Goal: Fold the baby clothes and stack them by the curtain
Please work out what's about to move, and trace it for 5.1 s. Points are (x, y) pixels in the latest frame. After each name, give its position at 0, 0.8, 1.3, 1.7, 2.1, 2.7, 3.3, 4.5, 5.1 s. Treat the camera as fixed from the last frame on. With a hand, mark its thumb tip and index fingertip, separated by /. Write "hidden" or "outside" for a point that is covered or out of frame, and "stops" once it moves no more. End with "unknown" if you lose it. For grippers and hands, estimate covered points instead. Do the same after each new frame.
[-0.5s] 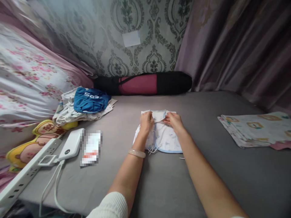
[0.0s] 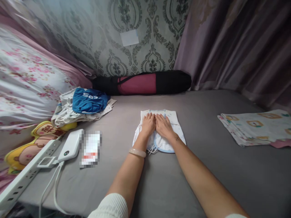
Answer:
left hand: (154, 120)/(155, 115) (156, 117)/(152, 111) (153, 121)/(151, 113) (150, 130)/(151, 123) (152, 137)/(155, 132) (153, 157)/(155, 150) (146, 145)/(148, 147) (136, 141)/(135, 133) (135, 145)/(141, 138)
right hand: (157, 122)/(155, 116) (159, 115)/(161, 112) (160, 121)/(161, 114) (160, 131)/(161, 122) (158, 143)/(158, 131) (165, 188)/(156, 167) (180, 162)/(173, 163) (184, 145)/(182, 140) (185, 149)/(179, 144)

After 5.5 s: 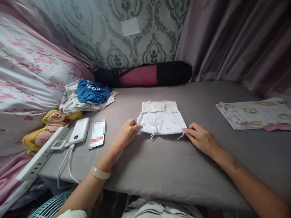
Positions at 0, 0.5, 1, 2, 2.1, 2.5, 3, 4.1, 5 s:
white baby shirt with blue trim: (161, 118) (162, 119) (162, 113) (162, 113) (162, 113) (162, 113) (161, 112) stops
left hand: (137, 130)/(143, 128) (141, 125)/(144, 122) (143, 110)/(145, 109) (142, 105)/(142, 110) (142, 105)/(142, 110) (141, 106)/(140, 108) (158, 109)/(159, 108) (158, 112)/(156, 107) (152, 110)/(147, 105)
right hand: (186, 133)/(182, 132) (188, 127)/(183, 125) (181, 110)/(178, 108) (178, 107)/(178, 109) (178, 107)/(179, 109) (178, 106)/(179, 109) (168, 106)/(164, 104) (160, 113)/(159, 108) (165, 111)/(166, 106)

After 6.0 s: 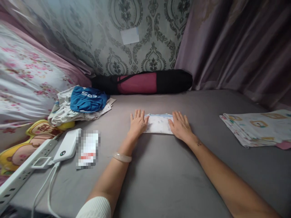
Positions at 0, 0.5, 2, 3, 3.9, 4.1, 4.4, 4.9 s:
left hand: (148, 117)/(145, 112) (155, 123)/(152, 117) (142, 120)/(145, 117) (137, 118)/(140, 115) (132, 115)/(135, 113) (129, 115)/(132, 112) (130, 115)/(133, 112) (144, 119)/(147, 116)

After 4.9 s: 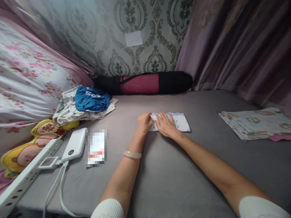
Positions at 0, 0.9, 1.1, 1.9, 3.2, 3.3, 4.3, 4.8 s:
left hand: (150, 118)/(152, 115) (160, 120)/(160, 117) (163, 122)/(161, 117) (163, 121)/(161, 116) (152, 116)/(153, 115) (151, 116)/(152, 114) (148, 123)/(156, 120) (155, 129)/(157, 130)
right hand: (157, 121)/(156, 115) (166, 120)/(165, 115) (166, 121)/(165, 115) (168, 119)/(169, 114) (176, 116)/(174, 114) (176, 116)/(174, 113) (189, 124)/(184, 124) (186, 131)/(181, 131)

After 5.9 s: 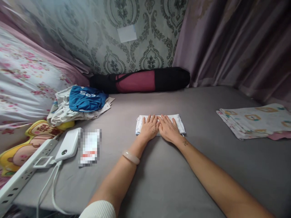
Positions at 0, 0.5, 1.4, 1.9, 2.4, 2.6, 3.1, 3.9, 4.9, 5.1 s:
left hand: (159, 123)/(157, 117) (158, 123)/(156, 117) (155, 122)/(152, 116) (153, 122)/(149, 117) (154, 122)/(151, 117) (153, 122)/(152, 117) (135, 112)/(139, 112) (131, 112)/(136, 112) (130, 112)/(135, 111) (133, 112)/(138, 112)

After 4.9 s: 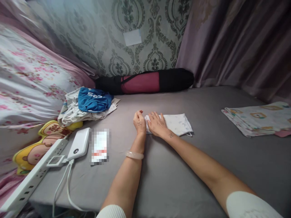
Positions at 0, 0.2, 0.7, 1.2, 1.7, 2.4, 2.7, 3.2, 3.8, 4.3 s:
left hand: (138, 111)/(143, 111) (141, 111)/(145, 111) (145, 113)/(149, 113) (153, 119)/(154, 116) (162, 122)/(161, 119) (163, 123)/(161, 117) (163, 123)/(161, 117) (146, 121)/(143, 124) (152, 125)/(147, 128) (153, 121)/(149, 123)
right hand: (148, 120)/(149, 115) (152, 122)/(152, 116) (155, 121)/(155, 116) unknown

